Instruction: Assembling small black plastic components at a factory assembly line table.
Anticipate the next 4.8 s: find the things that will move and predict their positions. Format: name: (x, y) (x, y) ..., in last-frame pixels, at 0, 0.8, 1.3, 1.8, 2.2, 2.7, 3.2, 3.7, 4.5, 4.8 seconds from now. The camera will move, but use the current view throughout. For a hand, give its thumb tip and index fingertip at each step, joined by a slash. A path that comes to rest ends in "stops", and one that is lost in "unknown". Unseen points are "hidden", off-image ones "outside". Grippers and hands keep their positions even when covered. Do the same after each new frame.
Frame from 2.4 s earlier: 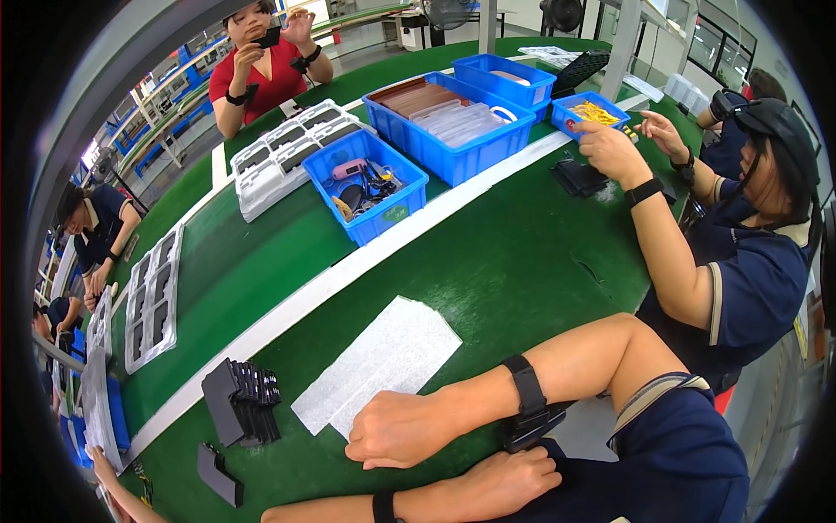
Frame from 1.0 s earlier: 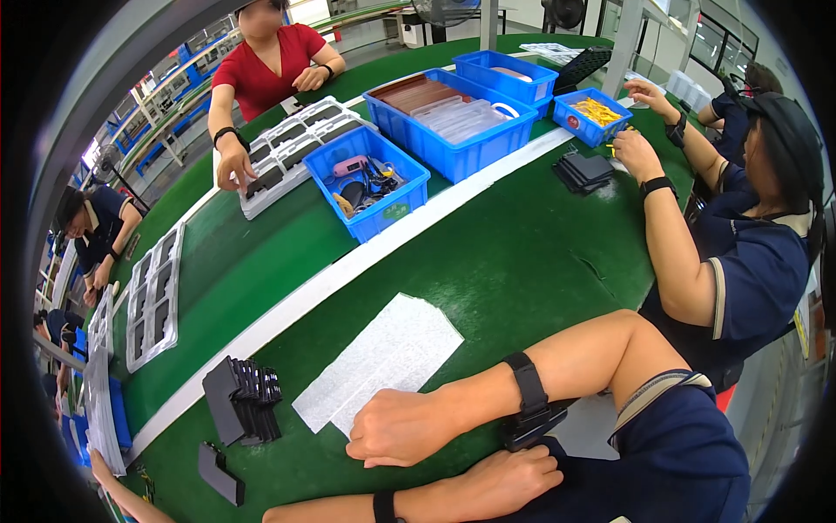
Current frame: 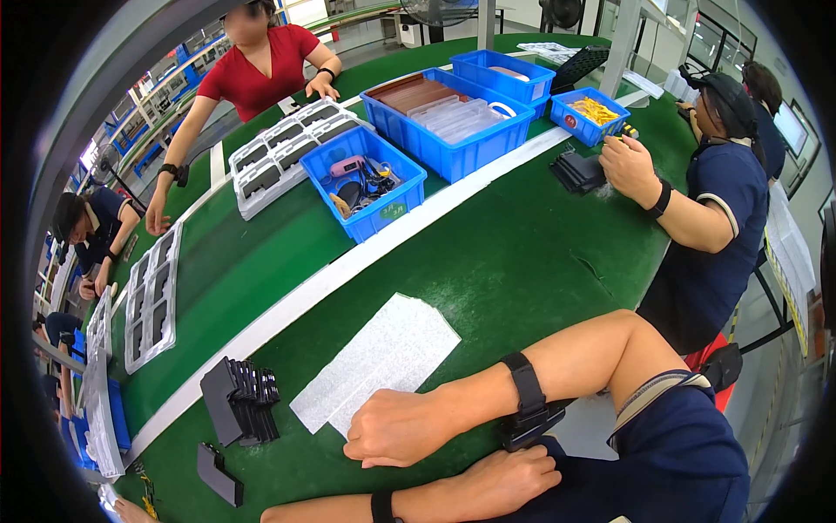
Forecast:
left hand: (542, 487)/(539, 485) (542, 487)/(540, 484) (542, 487)/(539, 485) (542, 489)/(540, 485) (541, 487)/(540, 484) (542, 488)/(540, 484) (542, 487)/(540, 483) (536, 484)/(536, 481) (543, 476)/(547, 469) (541, 476)/(544, 472)
right hand: (370, 463)/(377, 448) (371, 464)/(377, 448) (370, 465)/(377, 447) (370, 466)/(377, 449) (370, 464)/(376, 447) (369, 466)/(377, 448) (370, 465)/(377, 448) (355, 445)/(365, 432) (581, 142)/(586, 149) (572, 144)/(584, 154)

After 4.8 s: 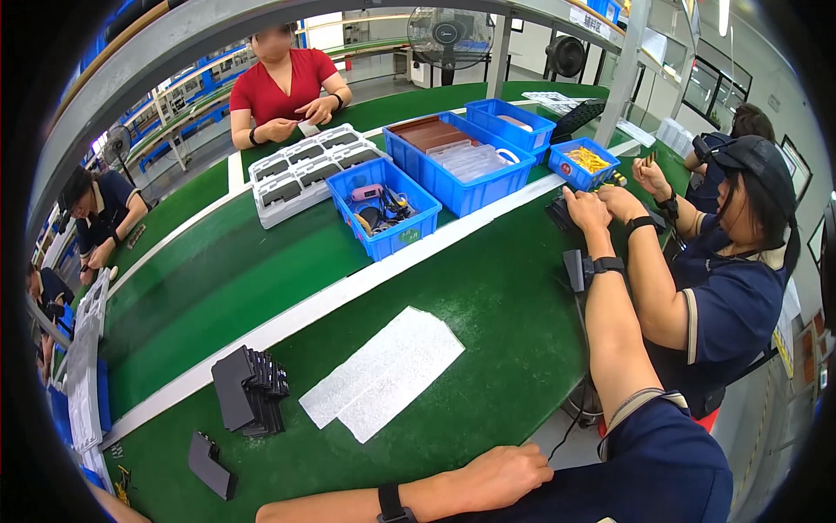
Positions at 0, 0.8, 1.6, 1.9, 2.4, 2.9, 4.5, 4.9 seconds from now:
stack of black L-shaped plastic parts: (559, 212) (516, 226) (434, 283) (431, 286) (441, 285) stops
black L-shaped plastic part: hidden hidden hidden hidden (439, 267) (355, 346) (365, 374) (369, 373)
left hand: (533, 482)/(536, 479) (541, 484)/(536, 477) (550, 474)/(551, 469) (497, 430)/(501, 421) (395, 379)/(398, 369) (333, 349)/(335, 334) (347, 367)/(344, 359) (349, 368)/(348, 360)
right hand: (566, 188)/(576, 198) (515, 209)/(526, 216) (453, 305)/(441, 254) (464, 301)/(430, 254) (465, 288)/(454, 260) (394, 358)/(374, 344) (375, 370)/(385, 358) (375, 365)/(384, 354)

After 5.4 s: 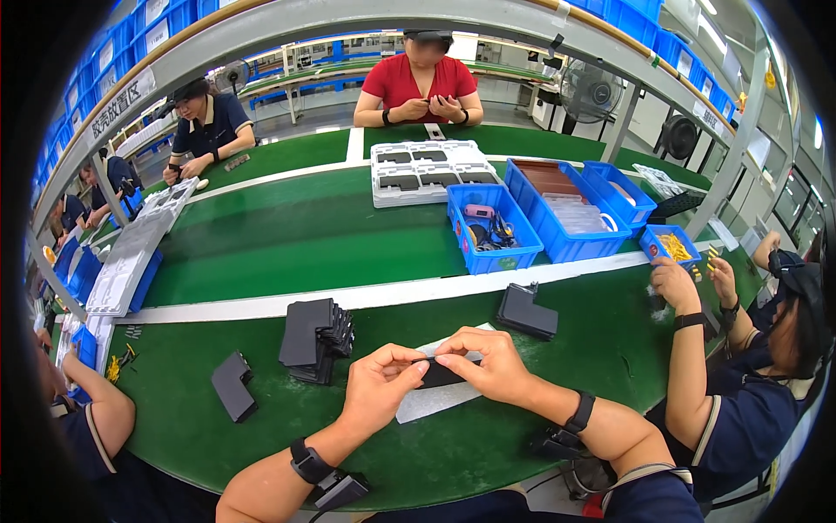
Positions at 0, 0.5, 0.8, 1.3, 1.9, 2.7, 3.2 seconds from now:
left hand: (424, 366)/(423, 357) (411, 354)/(421, 349) (416, 354)/(421, 352) (424, 355)/(427, 351) (429, 363)/(432, 363) (434, 367)/(433, 359) (428, 363)/(429, 358)

